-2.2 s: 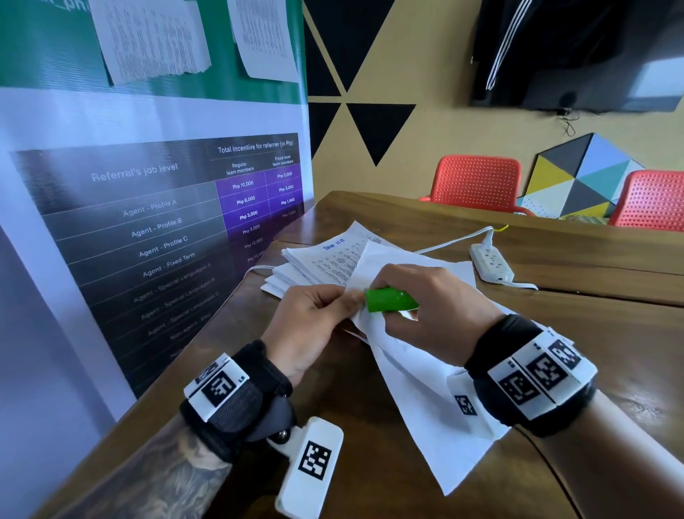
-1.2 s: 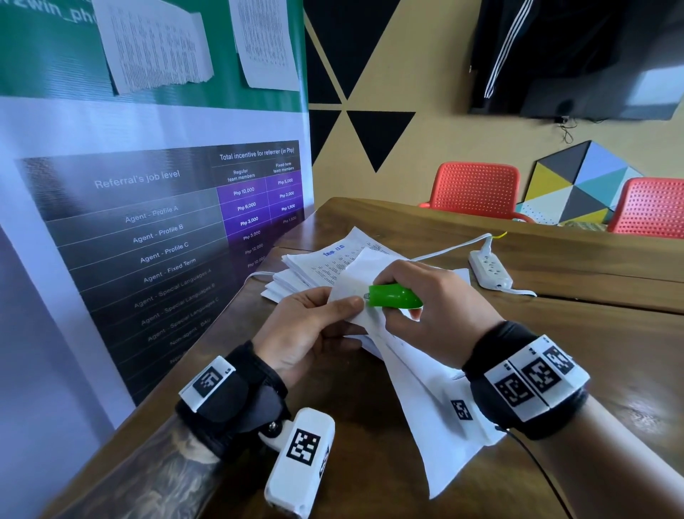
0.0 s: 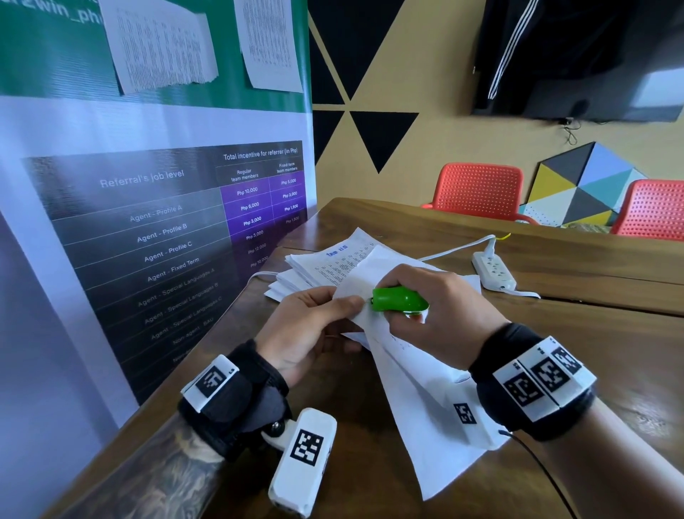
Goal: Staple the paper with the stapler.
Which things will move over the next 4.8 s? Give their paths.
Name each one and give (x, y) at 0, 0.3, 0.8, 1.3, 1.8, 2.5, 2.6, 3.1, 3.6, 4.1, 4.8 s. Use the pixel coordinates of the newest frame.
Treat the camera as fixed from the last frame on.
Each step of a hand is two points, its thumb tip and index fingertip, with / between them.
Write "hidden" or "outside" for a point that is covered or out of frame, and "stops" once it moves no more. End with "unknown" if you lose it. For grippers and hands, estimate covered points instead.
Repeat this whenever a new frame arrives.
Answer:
green stapler: (399, 300) (399, 298) (396, 303) (391, 306) (391, 306) (443, 305) (468, 283) (624, 103) (399, 304) (384, 294) (398, 293)
thin set of printed sheets: (427, 377) (424, 375) (423, 377) (418, 375) (424, 378) (486, 379) (510, 354) (471, 250) (449, 414) (422, 396) (432, 384)
left hand: (361, 304)/(368, 300) (365, 304)/(369, 307) (368, 300)/(368, 306) (354, 297)/(362, 303) (337, 293)/(345, 294) (399, 314)/(405, 287) (417, 296)/(417, 298) (377, 136)/(378, 143) (353, 304)/(355, 305) (355, 286)/(356, 289) (365, 288)/(367, 291)
right hand: (389, 314)/(380, 297) (390, 315)/(381, 296) (388, 319)/(374, 301) (377, 321)/(367, 293) (377, 321)/(373, 290) (428, 319)/(425, 314) (435, 291)/(439, 283) (564, 128)/(592, 66) (387, 321)/(385, 307) (373, 305)/(377, 295) (378, 298)/(381, 296)

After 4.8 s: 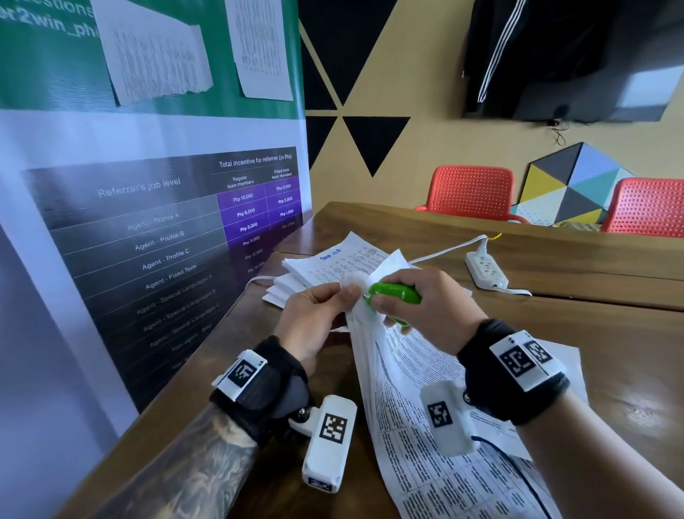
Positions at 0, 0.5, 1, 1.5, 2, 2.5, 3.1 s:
green stapler: (393, 293) (398, 292) (402, 299) (405, 295) (409, 291) (407, 295) (404, 297)
left hand: (361, 289)/(364, 292) (359, 288)/(365, 292) (364, 287)/(373, 286) (370, 289)/(377, 294) (372, 292)/(379, 293) (370, 290)/(377, 289) (354, 290)/(372, 286)
right hand: (374, 298)/(377, 297) (375, 293)/(382, 296) (370, 299)/(384, 306) (381, 297)/(385, 302) (383, 292)/(392, 300) (383, 296)/(389, 303) (379, 296)/(387, 304)

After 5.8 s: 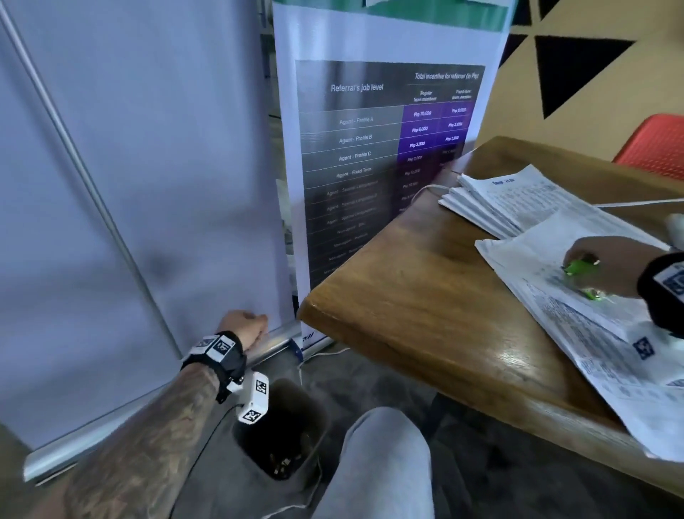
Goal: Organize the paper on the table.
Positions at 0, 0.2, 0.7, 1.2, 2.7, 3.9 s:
green stapler: hidden (652, 269) outside outside hidden outside
thin set of printed sheets: (588, 316) (588, 316) (600, 330) (562, 269) (624, 214) (599, 215)

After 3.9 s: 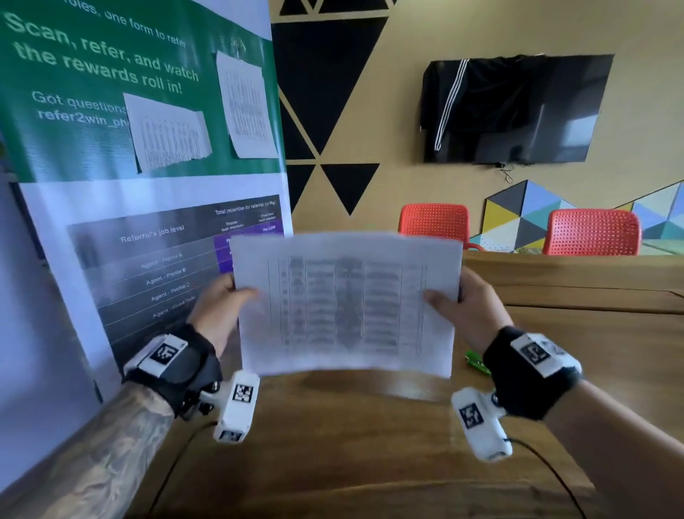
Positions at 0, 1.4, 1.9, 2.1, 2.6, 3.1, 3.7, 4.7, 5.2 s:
green stapler: (478, 363) hidden (447, 346) (394, 315) (377, 302) (371, 315) (377, 315) (372, 319) (411, 316)
thin set of printed sheets: (347, 305) (350, 246) (308, 243) (288, 238) (271, 248) (277, 246) (287, 244) (293, 242) (309, 261)
left hand: (258, 294)/(260, 285) (386, 298)/(384, 299) (346, 282)/(342, 291) (329, 276)/(327, 285) (314, 284)/(314, 287) (321, 289)/(320, 291) (324, 288)/(326, 288) (337, 281)/(333, 281) (333, 303)/(330, 298)
right hand: (428, 290)/(432, 277) (426, 276)/(420, 281) (431, 339)/(440, 339) (393, 306)/(385, 308) (381, 295)/(367, 302) (373, 300)/(361, 313) (370, 306)/(366, 312) (360, 314)/(356, 318) (397, 299)/(397, 309)

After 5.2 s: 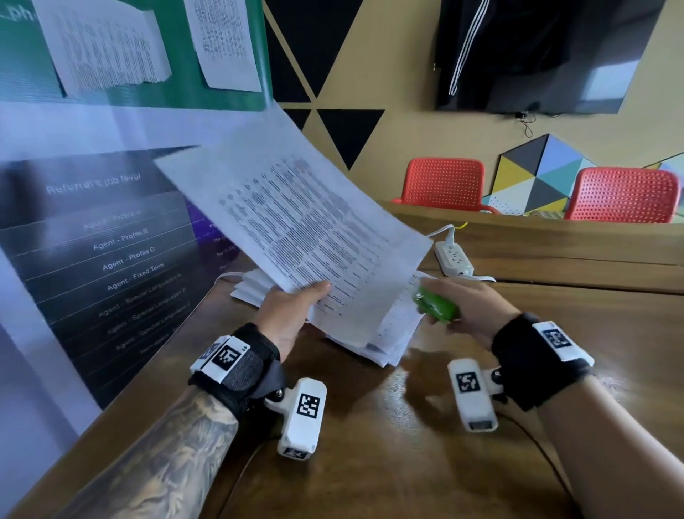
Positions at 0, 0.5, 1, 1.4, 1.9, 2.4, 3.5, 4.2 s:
green stapler: (436, 305) (479, 333) stops
thin set of printed sheets: (299, 225) (345, 274) (335, 288) (328, 291) (336, 298) (337, 308) (351, 314) (387, 223)
thick stack of printed papers: (379, 337) (379, 337) (379, 337) (305, 306) (300, 300) hidden hidden hidden
left hand: (330, 284)/(326, 276) (328, 256)/(332, 326) (304, 310)/(293, 327) (300, 312)/(293, 329) (259, 266)/(218, 239) (226, 298)/(228, 282) (233, 284)/(212, 256) (306, 207)/(309, 215)
right hand: (419, 281)/(417, 294) (455, 293)/(471, 299) (386, 278)/(406, 267) (380, 291)/(399, 285) (406, 267)/(392, 249) (452, 271)/(452, 259) (435, 311)/(440, 310) (444, 259)/(445, 240)

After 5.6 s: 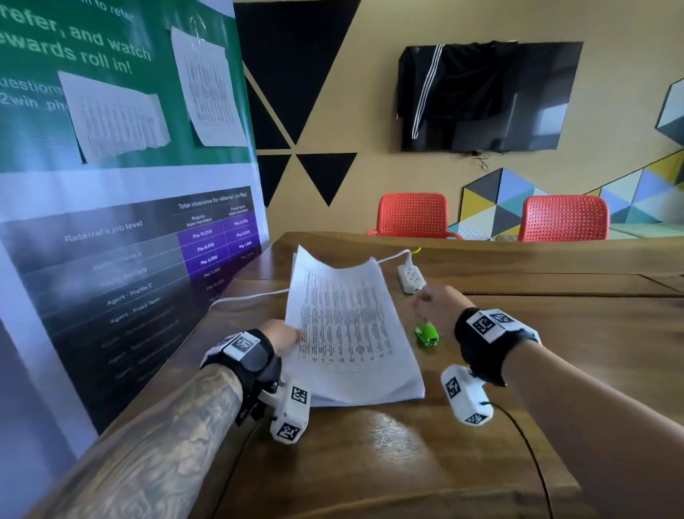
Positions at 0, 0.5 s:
thin set of printed sheets: (347, 326) (366, 312)
thick stack of printed papers: (347, 332) (366, 320)
left hand: (292, 330)/(291, 329) (318, 323)/(305, 326)
right hand: (411, 303)/(411, 309) (435, 332)/(419, 327)

